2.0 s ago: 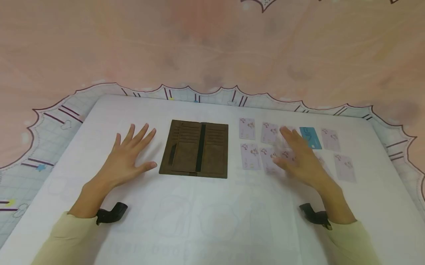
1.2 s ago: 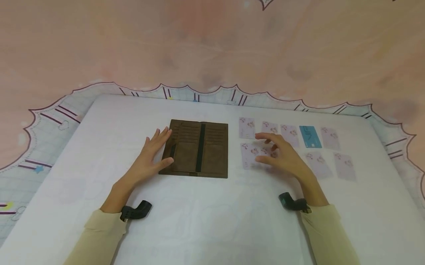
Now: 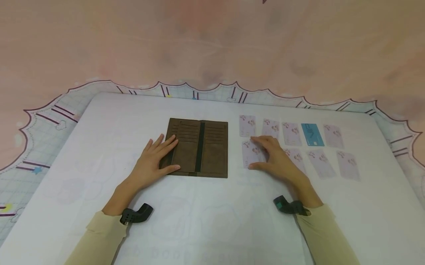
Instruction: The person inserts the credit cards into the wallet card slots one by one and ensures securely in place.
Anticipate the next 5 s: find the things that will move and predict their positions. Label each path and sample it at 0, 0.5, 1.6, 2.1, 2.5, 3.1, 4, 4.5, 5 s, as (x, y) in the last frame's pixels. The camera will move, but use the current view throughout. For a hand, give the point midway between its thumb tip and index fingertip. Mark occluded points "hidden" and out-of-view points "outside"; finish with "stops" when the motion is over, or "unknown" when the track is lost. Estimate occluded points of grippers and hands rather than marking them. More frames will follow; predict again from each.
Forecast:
pale pink patterned card: (252, 155) (256, 152) (233, 132) (216, 123) (210, 117) (196, 125) (194, 129) (191, 131) (189, 133)
right hand: (245, 152) (247, 150) (233, 121) (218, 111) (213, 107) (199, 117) (197, 122) (193, 123) (190, 127)

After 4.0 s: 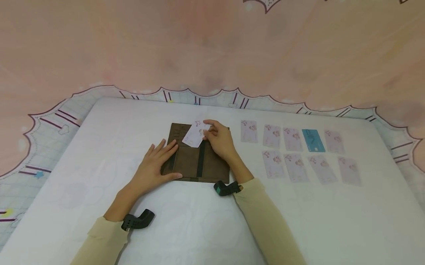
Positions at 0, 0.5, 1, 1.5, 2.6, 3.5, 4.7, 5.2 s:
pale pink patterned card: (196, 134) (193, 136) (191, 138) (190, 139) (190, 142) (188, 145) stops
right hand: (199, 126) (195, 128) (192, 131) (191, 132) (189, 139) (188, 143) stops

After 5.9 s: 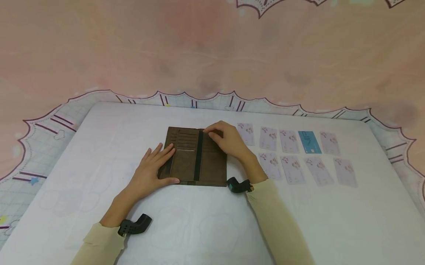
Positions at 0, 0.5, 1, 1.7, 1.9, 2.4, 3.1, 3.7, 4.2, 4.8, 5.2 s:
pale pink patterned card: (246, 134) (246, 134) (246, 134) (246, 133) (246, 134) (247, 133) (246, 130) (235, 124) (211, 123) (195, 130) (189, 133)
right hand: (203, 132) (235, 122) (240, 128) (237, 132) (237, 132) (239, 131) (242, 121) (236, 114) (212, 113) (196, 121) (191, 124)

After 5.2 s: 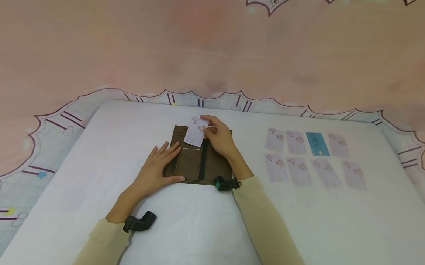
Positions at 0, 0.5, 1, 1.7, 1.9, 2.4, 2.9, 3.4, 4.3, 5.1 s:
pale pink patterned card: (195, 132) (196, 132) (195, 133) (194, 135) (194, 136) (193, 136) (193, 138) (193, 139) (193, 141) (191, 145)
right hand: (197, 123) (200, 123) (198, 125) (196, 128) (196, 129) (194, 131) (194, 133) (193, 135) (192, 140) (193, 142)

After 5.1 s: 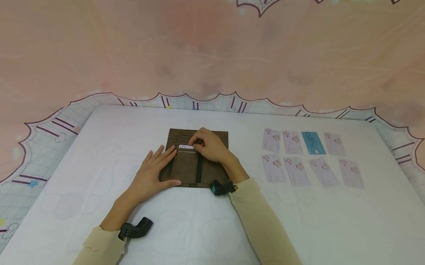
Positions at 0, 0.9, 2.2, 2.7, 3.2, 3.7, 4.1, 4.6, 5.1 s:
right hand: (188, 145) (189, 145) (256, 122) (273, 131) (269, 137) (267, 137) (266, 136) (267, 135) (267, 133)

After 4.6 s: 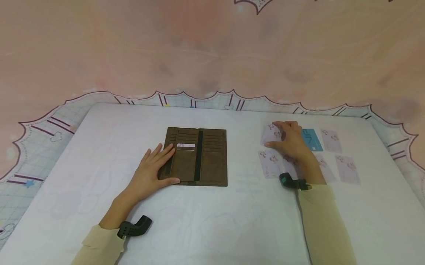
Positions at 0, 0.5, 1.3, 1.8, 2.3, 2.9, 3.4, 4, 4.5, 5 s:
pale pink patterned card: (271, 135) (270, 132) (261, 123) (236, 117) (214, 118) (197, 127) (190, 127) (190, 129) (188, 131) (188, 133)
right hand: (265, 133) (264, 131) (259, 114) (235, 109) (213, 111) (196, 118) (192, 119) (193, 122) (191, 124) (189, 126)

